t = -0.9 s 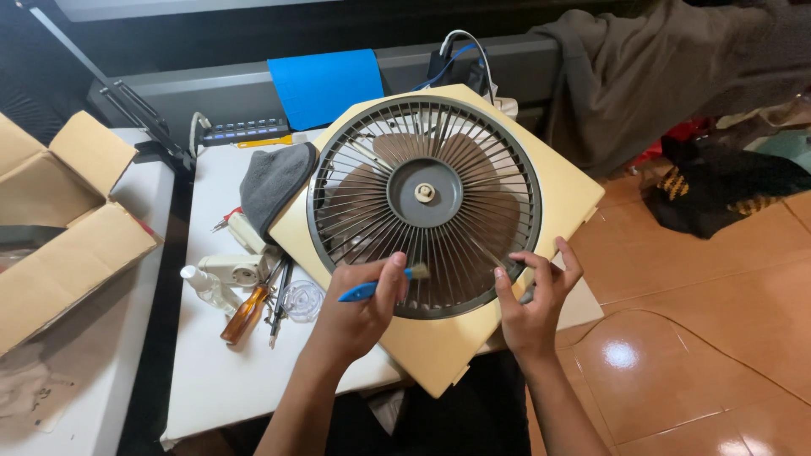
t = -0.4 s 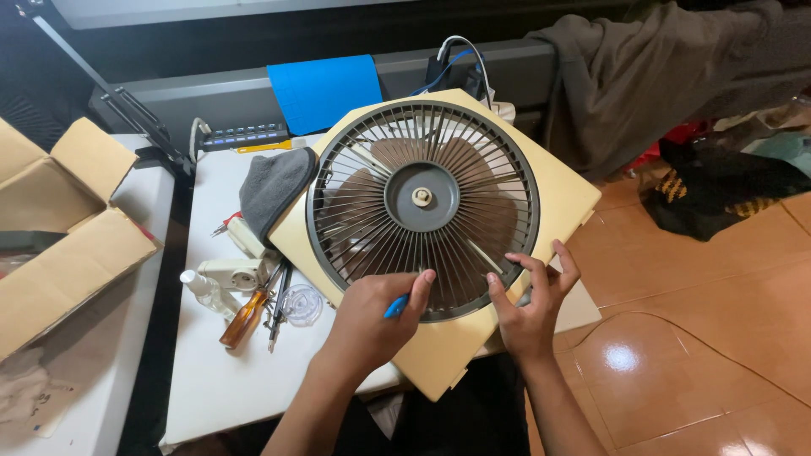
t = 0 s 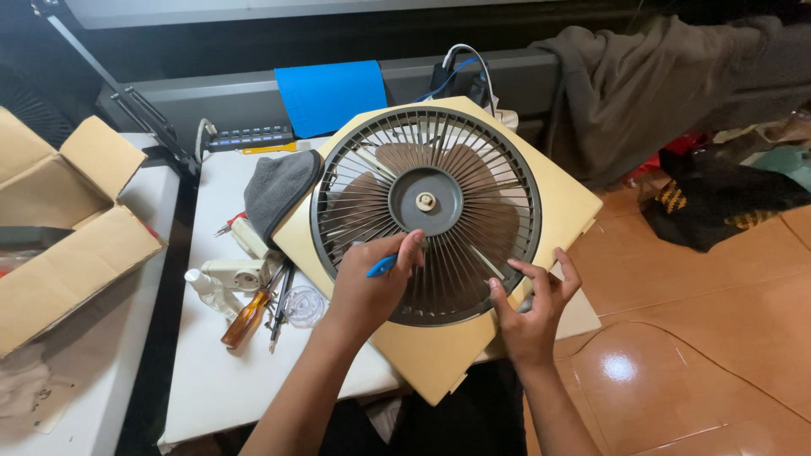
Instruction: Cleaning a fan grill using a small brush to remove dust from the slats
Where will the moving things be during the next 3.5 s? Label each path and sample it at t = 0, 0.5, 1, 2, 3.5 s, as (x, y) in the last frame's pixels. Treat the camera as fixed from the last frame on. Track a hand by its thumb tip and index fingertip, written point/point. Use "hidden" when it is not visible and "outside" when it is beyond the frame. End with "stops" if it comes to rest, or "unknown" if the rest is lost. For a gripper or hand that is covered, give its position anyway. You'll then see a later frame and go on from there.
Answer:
small blue-handled brush: (390, 261) (380, 304) (400, 303) (368, 286) (347, 272)
left hand: (417, 235)/(421, 267) (407, 279)/(402, 319) (428, 287)/(416, 308) (385, 259)/(387, 301) (349, 252)/(372, 262)

